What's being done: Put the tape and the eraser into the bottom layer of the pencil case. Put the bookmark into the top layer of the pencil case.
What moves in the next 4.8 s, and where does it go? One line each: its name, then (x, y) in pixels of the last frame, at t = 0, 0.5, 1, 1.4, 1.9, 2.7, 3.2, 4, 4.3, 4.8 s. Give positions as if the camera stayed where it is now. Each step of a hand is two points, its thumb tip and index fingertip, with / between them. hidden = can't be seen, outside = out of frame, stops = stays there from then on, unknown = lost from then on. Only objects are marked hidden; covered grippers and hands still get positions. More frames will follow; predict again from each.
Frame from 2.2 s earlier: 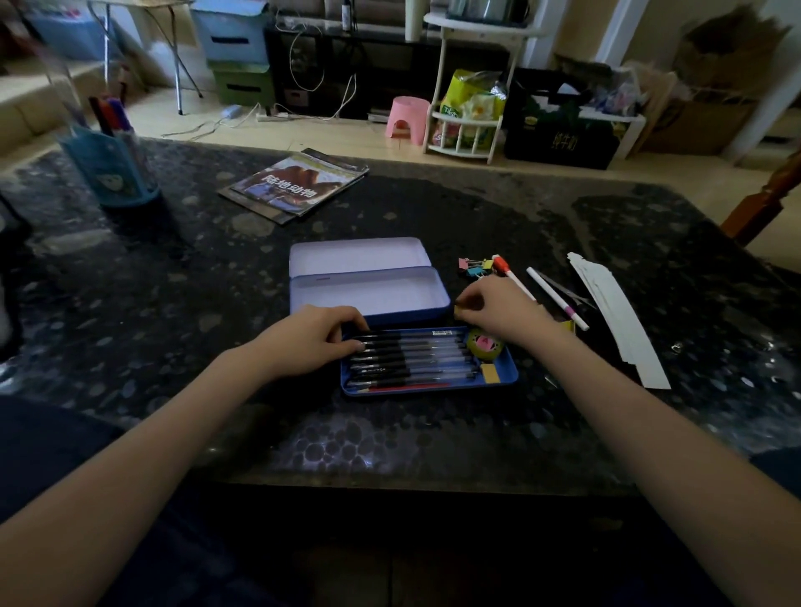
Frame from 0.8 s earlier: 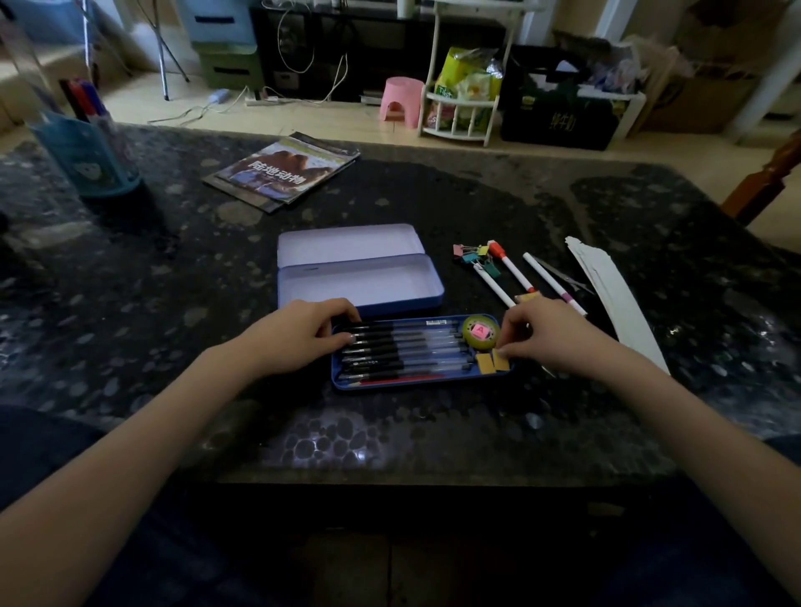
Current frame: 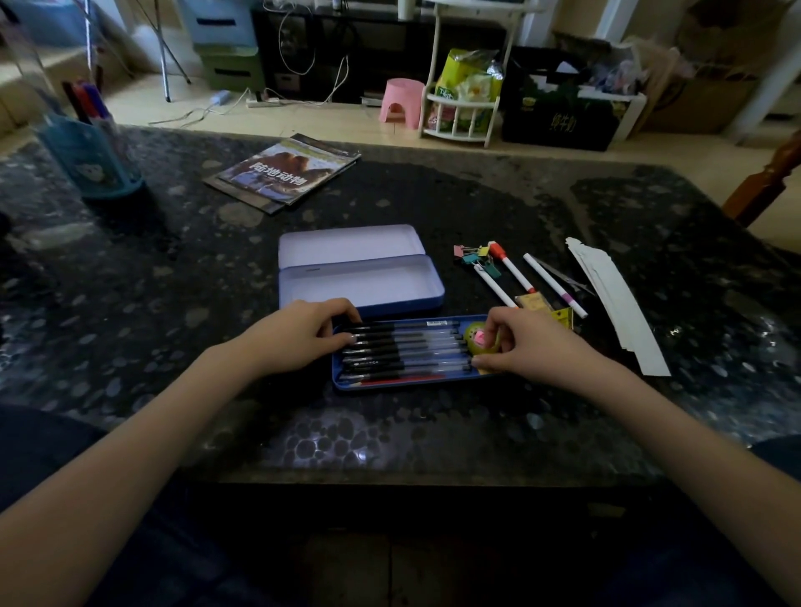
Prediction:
blue hinged tin pencil case: (359, 268) (359, 268) (359, 270) (355, 248) (327, 206) (410, 283) (443, 338) (438, 365) (439, 363) (417, 365)
blue inner tray with pens: (422, 352) (422, 352) (417, 353) (412, 342) (358, 273) (369, 268) stops
small yellow eraser: (497, 363) (496, 365) (490, 361) hidden hidden hidden hidden hidden hidden (431, 291)
round green tape roll with pink label: (481, 337) (479, 337) (477, 338) (480, 334) (411, 272) (421, 274) (427, 275) stops
pale pink bookmark: hidden hidden hidden hidden hidden (600, 266) (637, 286) stops
red bookmark with yellow lettering: hidden hidden hidden hidden hidden hidden (679, 369) (656, 349) (648, 342) hidden
left hand: (354, 334)/(361, 319) (354, 334)/(362, 319) (330, 319)/(334, 300) (323, 289)/(313, 287) (300, 259)/(289, 261) (367, 328)/(360, 324) (391, 381)/(383, 375) (368, 333)/(364, 309) (364, 360)/(376, 317) (341, 340)/(354, 303)
right hand: (467, 361)/(484, 342) (474, 349)/(488, 341) (448, 386)/(438, 308) (447, 380)/(439, 304) (382, 300)/(401, 253) (615, 300)/(616, 277) (643, 308)/(651, 287) (578, 285)/(563, 269) (531, 299)/(519, 290) (572, 296)/(565, 277)

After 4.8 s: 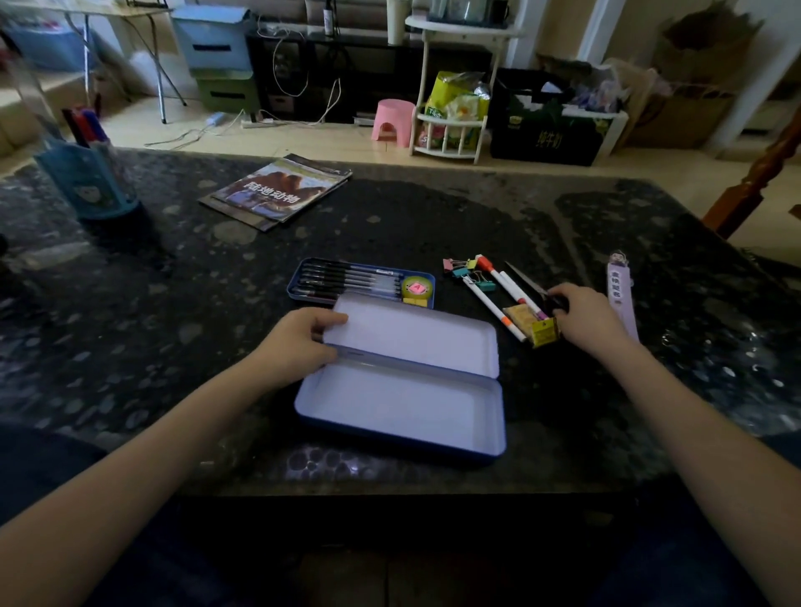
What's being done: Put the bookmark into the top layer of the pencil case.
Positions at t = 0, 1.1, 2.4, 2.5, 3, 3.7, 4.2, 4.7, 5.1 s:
blue hinged tin pencil case: (407, 375) (415, 378) (429, 404) (429, 404) (429, 404) (414, 380) (415, 367) (413, 338) (413, 338)
pale pink bookmark: (622, 298) (596, 300) (376, 298) (390, 311) (415, 415) (407, 433) (401, 424) (415, 394) (415, 394)
dark red bookmark: hidden hidden (363, 340) (336, 313) (294, 287) (303, 295) (310, 297) (353, 329) (380, 331)
purple bookmark: hidden hidden (411, 405) (376, 379) (308, 322) (312, 330) (318, 333) (338, 338) (370, 343)
teal green bookmark: hidden hidden (377, 393) (344, 365) (306, 332) (311, 346) (316, 352) (337, 371) (380, 398)
red bookmark with yellow lettering: hidden (590, 360) (594, 329) stops
black-handled scissors: (541, 292) (525, 287) stops
left hand: (333, 353)/(346, 316) (339, 358)/(346, 339) (364, 316)/(366, 315) (336, 294)/(337, 292) (296, 269)/(291, 271) (310, 277)/(305, 277) (315, 280)/(311, 277) (361, 313)/(351, 303) (382, 325)/(387, 322)
right hand: (558, 306)/(550, 288) (575, 319)/(611, 288) (415, 339)/(415, 339) (433, 345)/(433, 338) (468, 424)/(461, 407) (402, 426)/(385, 400) (424, 442)/(402, 422) (393, 353)/(395, 364) (400, 347)/(416, 350)

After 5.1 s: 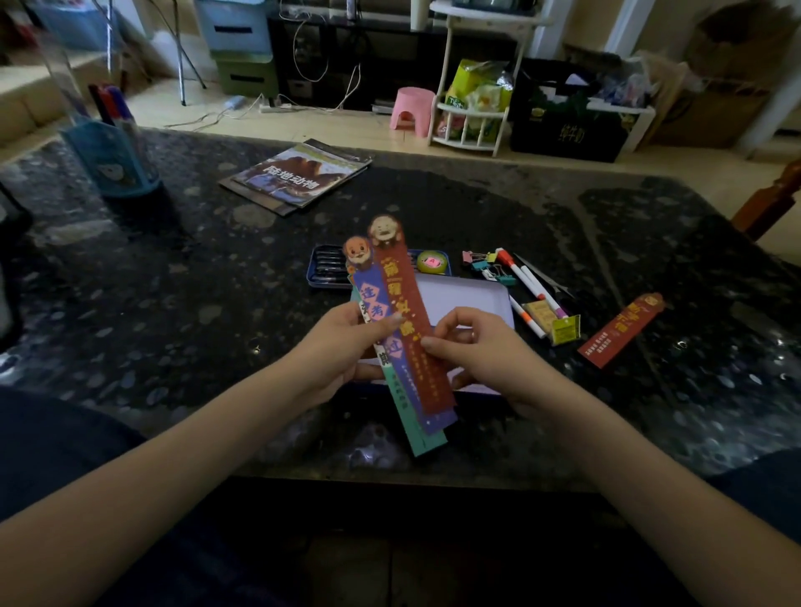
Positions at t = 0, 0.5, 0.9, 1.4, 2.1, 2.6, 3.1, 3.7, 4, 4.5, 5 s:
dark red bookmark: (411, 319) (450, 352) (435, 380) (433, 380) (447, 376) (447, 376) hidden hidden hidden hidden hidden
purple bookmark: (389, 332) (340, 277) (337, 279) (361, 299) (422, 315) (451, 309) (427, 379) (427, 381) (443, 381) (443, 381) hidden
orange bookmark: hidden (333, 306) (328, 303) (346, 317) (396, 308) (353, 276) (333, 270) (347, 282) (383, 298) (435, 308) (425, 375)
teal green bookmark: (397, 388) (337, 330) (333, 332) (346, 349) (386, 345) (328, 299) (313, 293) (323, 304) (356, 331) (332, 315) (322, 306)
left hand: (402, 314)/(407, 312) (337, 263)/(334, 264) (334, 258)/(329, 261) (358, 279)/(354, 274) (395, 323)/(402, 311) (343, 276)/(341, 269) (319, 272)/(312, 266) (334, 282)/(329, 274) (366, 300)/(364, 295) (355, 271)/(351, 276) (330, 243)/(329, 275)
right hand: (420, 338)/(436, 341) (481, 337)/(473, 338) (453, 375)/(450, 371) (450, 384)/(452, 372) (420, 341)/(434, 343) (467, 323)/(458, 300) (450, 366)/(440, 363) (445, 380)/(438, 361) (434, 334)/(429, 332) (443, 322)/(438, 311) (449, 364)/(440, 362)

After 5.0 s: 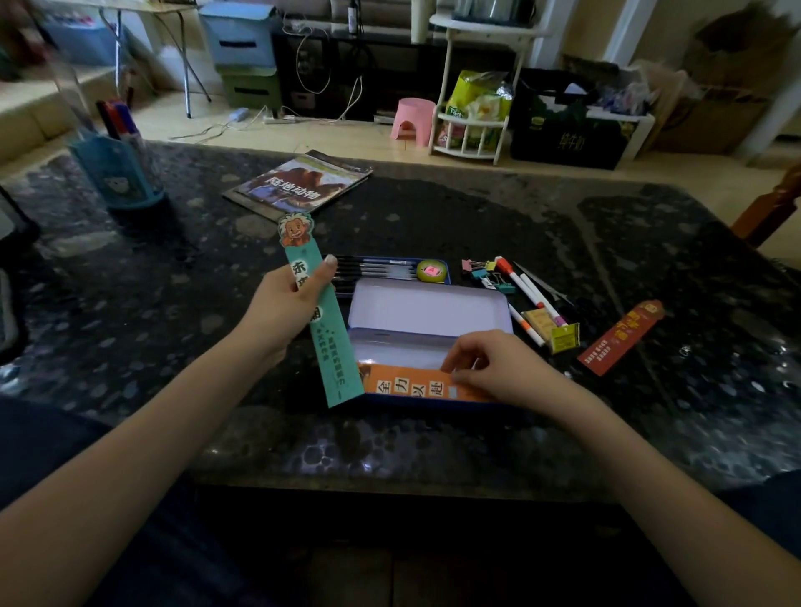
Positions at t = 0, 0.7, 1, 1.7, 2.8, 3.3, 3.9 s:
teal green bookmark: (322, 315) (344, 321) (376, 318) (433, 375) (433, 392) stops
red bookmark with yellow lettering: (621, 338) (621, 338) (621, 338) (621, 338) (624, 334) (594, 319) (590, 334)
left hand: (330, 253)/(328, 284) (317, 252)/(347, 293) (352, 279)/(356, 283) (376, 355)/(384, 347) (373, 388)/(380, 375) stops
right hand: (448, 373)/(439, 371) (405, 353)/(400, 340) (411, 360)/(405, 328) (492, 371)/(492, 366) (571, 338)/(603, 324) (585, 356)/(598, 312) (573, 340)/(628, 337)

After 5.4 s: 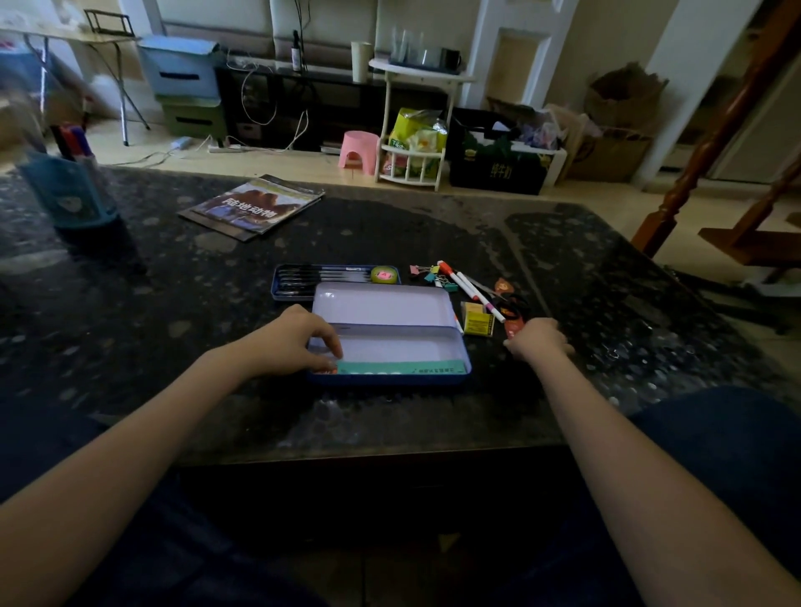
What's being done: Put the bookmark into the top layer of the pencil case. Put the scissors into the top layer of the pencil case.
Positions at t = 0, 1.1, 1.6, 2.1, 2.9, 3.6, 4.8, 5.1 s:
red bookmark with yellow lettering: (512, 320) (432, 278) (388, 346) (391, 352) (388, 364) stops
black-handled scissors: (493, 295) (493, 295) (493, 295) (493, 295) (482, 290) (496, 284) (410, 359) (410, 360)
left hand: (338, 366)/(342, 359) (341, 313)/(345, 296) (338, 345)/(336, 341) (332, 342)/(344, 337) (334, 370)/(343, 357) (332, 344)/(338, 345) (361, 363)/(374, 357) (354, 361)/(367, 350)
right hand: (507, 347)/(549, 335) (482, 298)/(477, 292) (427, 340)/(428, 335) (422, 347)/(427, 347) (481, 306)/(480, 293) (505, 291)/(508, 292) (454, 346)/(429, 354) (469, 341)/(449, 358)

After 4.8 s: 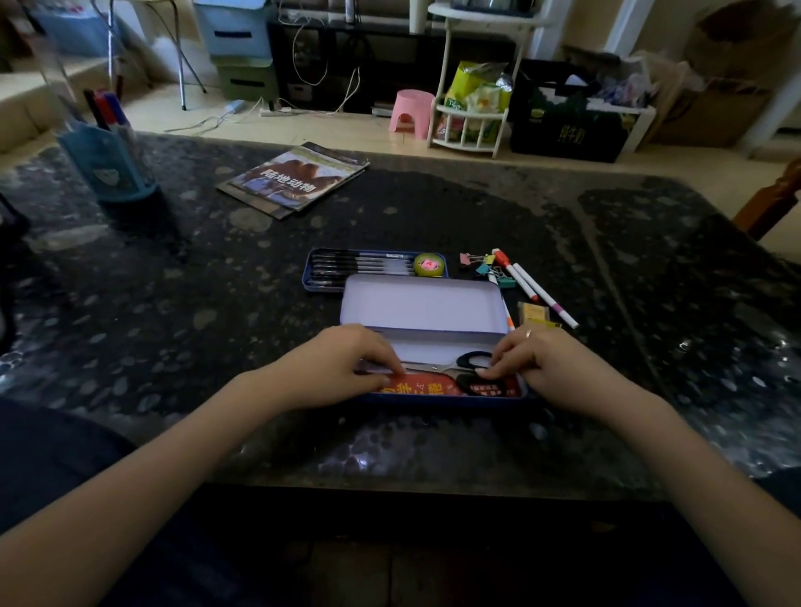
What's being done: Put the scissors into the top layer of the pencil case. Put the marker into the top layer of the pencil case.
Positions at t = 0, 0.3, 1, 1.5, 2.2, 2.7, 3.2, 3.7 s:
white marker with red cap: (516, 274) (516, 274) (516, 274) (516, 274) (516, 274) (516, 274) (515, 274) (483, 270)
white marker with purple band: (546, 295) (546, 295) (546, 295) (546, 295) (546, 295) (546, 295) (532, 269) (597, 277)
left hand: (395, 378)/(410, 370) (387, 374)/(403, 359) (365, 351)/(357, 332) (357, 345)/(345, 337) (366, 376)/(349, 338) (356, 352)/(349, 338) (350, 353)/(348, 337) (357, 342)/(350, 335)
right hand: (508, 362)/(477, 370) (527, 359)/(501, 378) (549, 307)/(529, 289) (518, 336)/(535, 296) (479, 382)/(462, 360) (507, 321)/(492, 310) (527, 291)/(531, 284) (514, 283)/(513, 280)

